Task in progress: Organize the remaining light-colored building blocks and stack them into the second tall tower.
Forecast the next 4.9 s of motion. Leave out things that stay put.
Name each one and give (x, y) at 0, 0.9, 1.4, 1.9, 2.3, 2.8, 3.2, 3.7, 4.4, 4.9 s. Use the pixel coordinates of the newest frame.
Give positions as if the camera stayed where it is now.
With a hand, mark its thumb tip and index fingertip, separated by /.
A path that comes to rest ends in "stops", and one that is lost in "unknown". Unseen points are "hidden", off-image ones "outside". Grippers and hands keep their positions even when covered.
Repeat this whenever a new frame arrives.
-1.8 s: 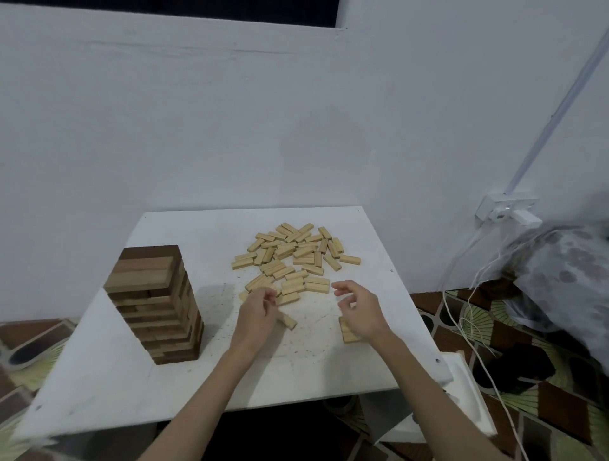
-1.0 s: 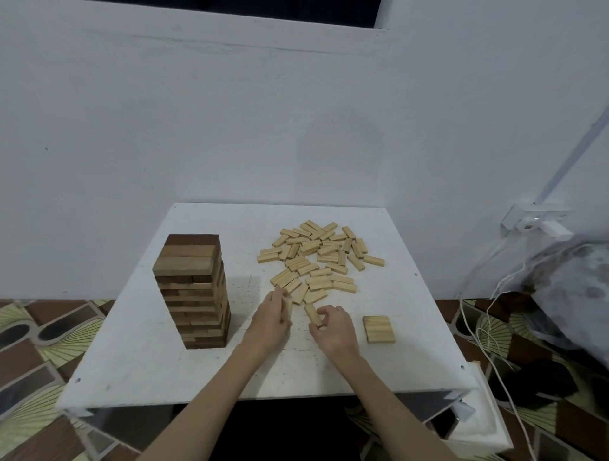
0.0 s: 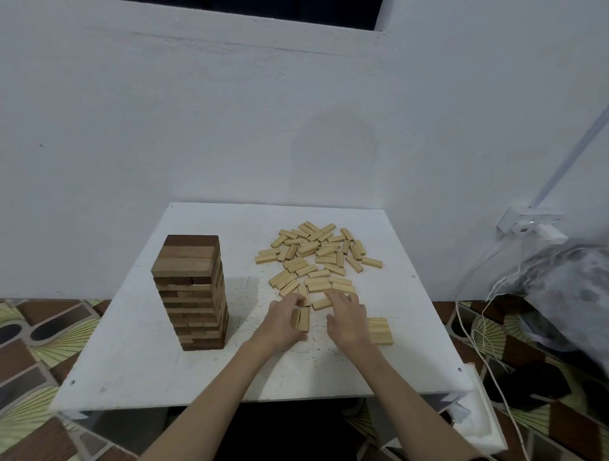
light wooden block: (295, 318) (301, 319) (301, 319) (303, 318) (303, 319) (304, 320) (307, 318) (354, 318) (369, 324) (369, 326)
light wooden block: (304, 319) (310, 318) (310, 320) (312, 319) (312, 320) (312, 321) (315, 319) (362, 318) (376, 325) (377, 327)
light wooden block: (322, 304) (319, 320) (319, 319) (321, 318) (320, 319) (321, 321) (324, 319) (370, 318) (384, 325) (385, 326)
left hand: (312, 338)/(306, 300) (311, 337)/(307, 299) (312, 338)/(305, 296) (314, 338)/(307, 295) (316, 337)/(307, 296) (316, 339)/(306, 297) (322, 336)/(308, 290) (372, 335)/(351, 287) (388, 339)/(367, 295) (389, 346)/(366, 295)
right hand: (329, 310)/(325, 285) (320, 337)/(321, 299) (316, 335)/(313, 303) (315, 336)/(313, 300) (313, 336)/(311, 307) (314, 337)/(313, 309) (320, 337)/(317, 310) (366, 333)/(360, 306) (380, 340)/(374, 313) (382, 345)/(375, 311)

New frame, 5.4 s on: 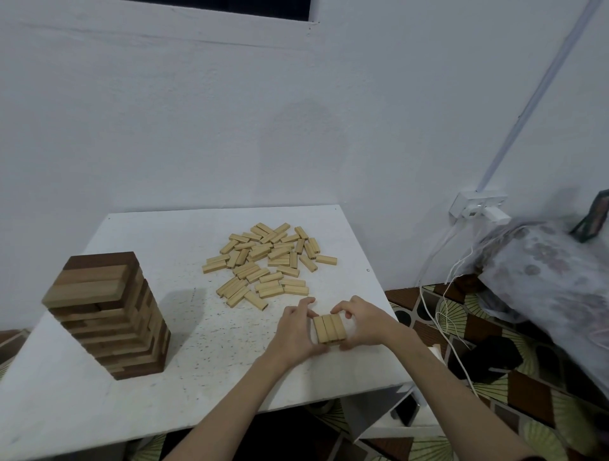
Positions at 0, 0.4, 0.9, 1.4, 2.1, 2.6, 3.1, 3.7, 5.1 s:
left hand: (332, 345)/(313, 295) (334, 344)/(313, 295) (339, 341)/(311, 294) (303, 295)/(299, 316) (311, 290)/(308, 310) (329, 344)/(308, 296) (342, 343)/(324, 295) (342, 338)/(319, 287) (336, 345)/(313, 288)
right hand: (337, 346)/(330, 310) (334, 346)/(326, 310) (340, 348)/(331, 302) (357, 314)/(352, 309) (353, 316)/(345, 320) (353, 341)/(337, 298) (338, 348)/(325, 292) (336, 341)/(325, 283) (330, 346)/(317, 286)

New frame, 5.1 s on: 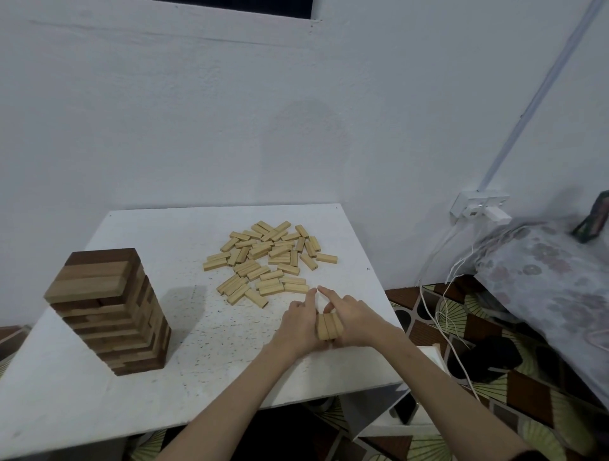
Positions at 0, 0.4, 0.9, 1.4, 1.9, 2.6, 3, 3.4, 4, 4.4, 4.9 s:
light wooden block: (237, 295) (237, 295) (237, 295) (239, 301) (247, 308) (253, 318) stops
light wooden block: (257, 298) (257, 298) (257, 298) (256, 302) (255, 316) (255, 325) stops
light wooden block: (271, 290) (271, 290) (271, 290) (271, 290) (271, 290) (260, 304) (253, 309) stops
left hand: (336, 344)/(313, 286) (289, 304)/(268, 276) (224, 306)/(229, 298) (235, 304)/(235, 304) (260, 319)/(247, 293) (252, 332)/(247, 299) (252, 331)/(239, 299) (249, 331)/(241, 297) (247, 332)/(234, 301) stops
right hand: (329, 344)/(317, 284) (322, 317)/(314, 279) (265, 311)/(262, 295) (265, 306)/(266, 298) (288, 308)/(282, 277) (276, 311)/(259, 286) (276, 316)/(272, 290) (267, 325)/(268, 293) (276, 317)/(273, 294) (276, 316)/(271, 295) (270, 319)/(272, 299)

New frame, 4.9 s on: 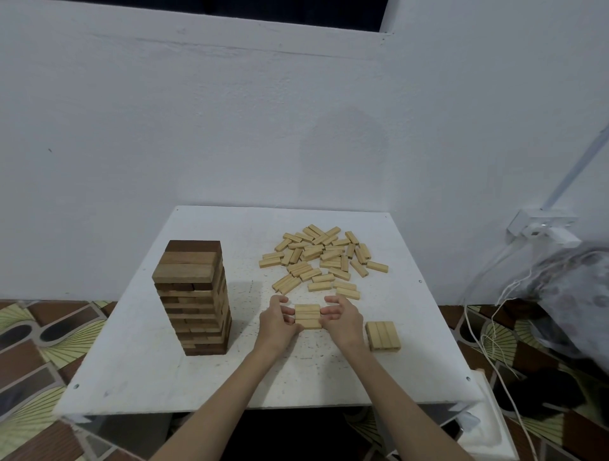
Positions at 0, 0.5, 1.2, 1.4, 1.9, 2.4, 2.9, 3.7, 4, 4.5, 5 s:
light wooden block: (307, 316) (307, 316) (307, 315) (307, 315) (307, 316) (308, 316) (307, 316) (338, 308) (365, 313) (383, 326) (383, 330)
light wooden block: (308, 324) (308, 324) (308, 324) (308, 324) (308, 324) (309, 324) (308, 325) (340, 316) (367, 322) (385, 335) (384, 340)
light wooden block: (307, 308) (307, 308) (307, 308) (307, 308) (307, 308) (308, 307) (307, 309) (339, 300) (366, 305) (384, 318) (383, 323)
left hand: (301, 327)/(289, 302) (300, 327)/(288, 302) (302, 325)/(288, 300) (302, 326)/(288, 298) (302, 325)/(287, 300) (302, 325)/(288, 299) (302, 325)/(287, 300) (332, 318)/(316, 291) (361, 323)/(343, 295) (379, 338)/(360, 308) (378, 343)/(359, 314)
right hand: (322, 321)/(324, 301) (322, 322)/(323, 305) (320, 319)/(324, 304) (320, 319)/(323, 305) (320, 321)/(324, 308) (321, 319)/(324, 304) (318, 321)/(324, 307) (353, 315)/(356, 299) (381, 321)/(384, 304) (399, 336)/(403, 318) (400, 337)/(401, 321)

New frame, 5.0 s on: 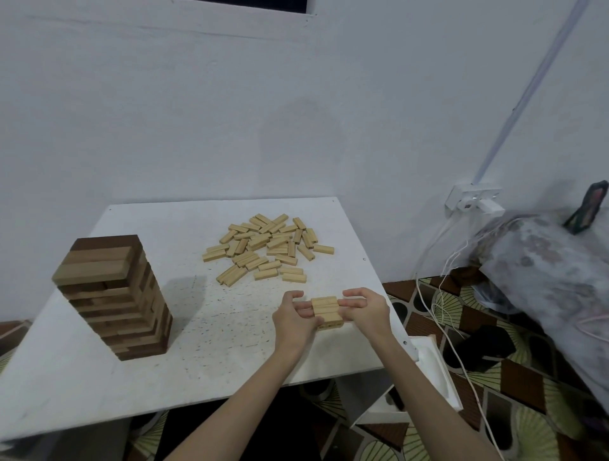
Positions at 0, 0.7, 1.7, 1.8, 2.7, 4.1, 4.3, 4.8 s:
left hand: (321, 321)/(303, 296) (320, 302)/(292, 282) (299, 261)/(302, 283) (299, 261)/(303, 282) (305, 274)/(308, 294) (332, 326)/(317, 277) (332, 326)/(317, 276) (323, 336)/(308, 275)
right hand: (342, 313)/(342, 297) (353, 307)/(350, 292) (344, 261)/(334, 285) (343, 261)/(334, 289) (343, 272)/(348, 288) (329, 328)/(329, 295) stops

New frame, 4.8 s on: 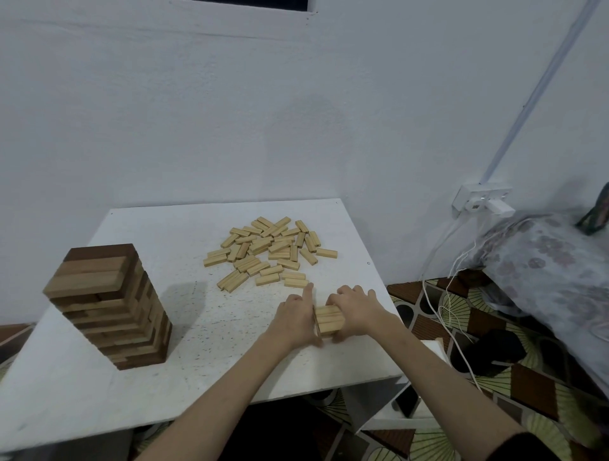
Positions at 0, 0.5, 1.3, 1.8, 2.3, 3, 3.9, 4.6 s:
light wooden block: (227, 279) (227, 279) (227, 279) (227, 279) (227, 279) hidden (230, 300) (232, 301)
light wooden block: (236, 282) (236, 282) (236, 282) (236, 282) (236, 282) (235, 280) (240, 300) (242, 300)
light wooden block: (267, 279) (267, 279) (267, 279) (267, 279) (267, 279) (264, 280) (255, 298) (253, 298)
left hand: (326, 344)/(310, 281) (301, 309)/(297, 288) (301, 273)/(303, 295) (305, 277)/(304, 307) (272, 291)/(265, 286) (239, 289)/(227, 273) (243, 307)/(221, 278) (239, 316)/(233, 274)
right hand: (332, 339)/(329, 303) (337, 336)/(331, 286) (347, 268)/(343, 291) (350, 273)/(350, 291) (321, 280)/(323, 275) (271, 295)/(269, 272) (270, 301)/(266, 276) (249, 315)/(247, 273)

